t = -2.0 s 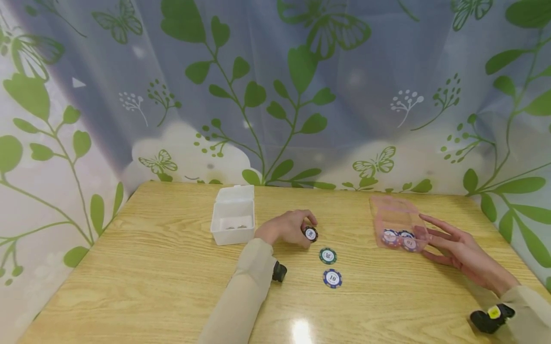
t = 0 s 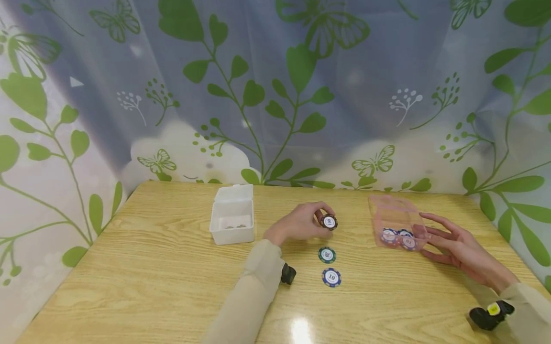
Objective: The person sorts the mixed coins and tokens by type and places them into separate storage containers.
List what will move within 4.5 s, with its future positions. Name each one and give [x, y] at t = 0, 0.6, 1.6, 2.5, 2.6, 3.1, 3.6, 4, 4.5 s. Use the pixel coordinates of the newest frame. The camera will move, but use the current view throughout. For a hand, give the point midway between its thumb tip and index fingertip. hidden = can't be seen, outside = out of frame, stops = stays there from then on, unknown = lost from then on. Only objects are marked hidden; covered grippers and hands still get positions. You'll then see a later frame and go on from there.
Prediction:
black poker chip: [329, 222] [344, 222] [367, 223] [387, 219] [387, 220] [386, 222] [384, 226] stops
left hand: [330, 224] [345, 224] [367, 224] [385, 221] [385, 221] [385, 222] [382, 221] [376, 220] [364, 220]

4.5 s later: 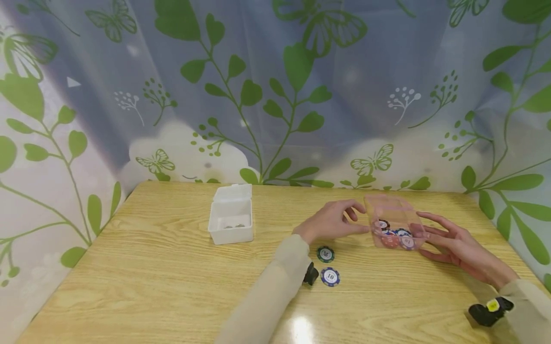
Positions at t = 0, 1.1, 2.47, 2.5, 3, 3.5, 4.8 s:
green poker chip: [325, 254] [325, 254] [325, 254] [325, 253] [321, 252] [321, 250] [331, 229]
left hand: [363, 219] [332, 234] [323, 252] [323, 252] [324, 251] [320, 250] [333, 231]

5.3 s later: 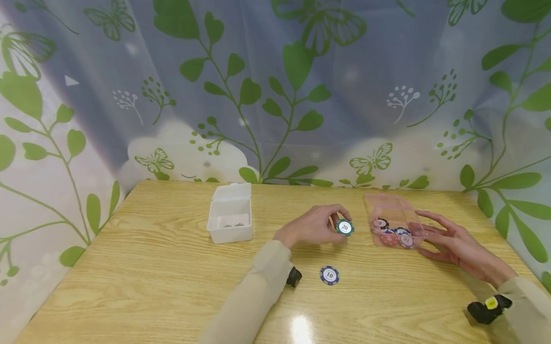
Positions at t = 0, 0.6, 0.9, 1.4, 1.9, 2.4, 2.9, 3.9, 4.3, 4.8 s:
green poker chip: [344, 226] [359, 226] [369, 227] [380, 222] [383, 225] [383, 225] [383, 236] stops
left hand: [344, 229] [359, 227] [368, 228] [379, 225] [382, 225] [384, 225] [379, 223] [356, 225] [346, 228] [337, 243]

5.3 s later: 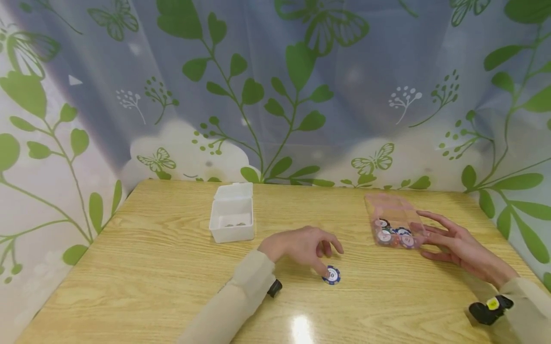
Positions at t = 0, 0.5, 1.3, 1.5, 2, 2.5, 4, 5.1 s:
blue poker chip: [331, 274] [331, 275] [329, 271] [329, 272] [328, 270] [330, 264] [339, 244] [353, 235]
left hand: [333, 261] [330, 272] [327, 269] [325, 269] [325, 269] [328, 263] [338, 245] [351, 235]

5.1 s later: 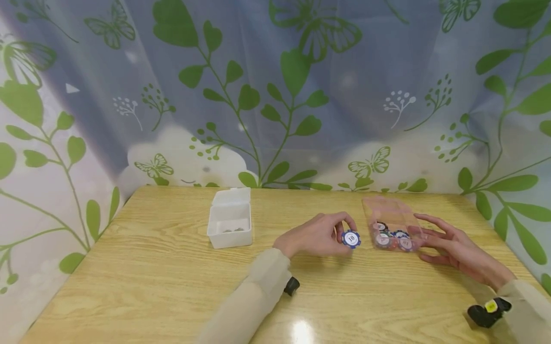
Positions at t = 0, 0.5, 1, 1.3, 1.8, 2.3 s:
blue poker chip: [350, 238] [370, 228] [375, 225] [381, 225] stops
left hand: [349, 239] [367, 228] [372, 226] [378, 225] [380, 224] [382, 223]

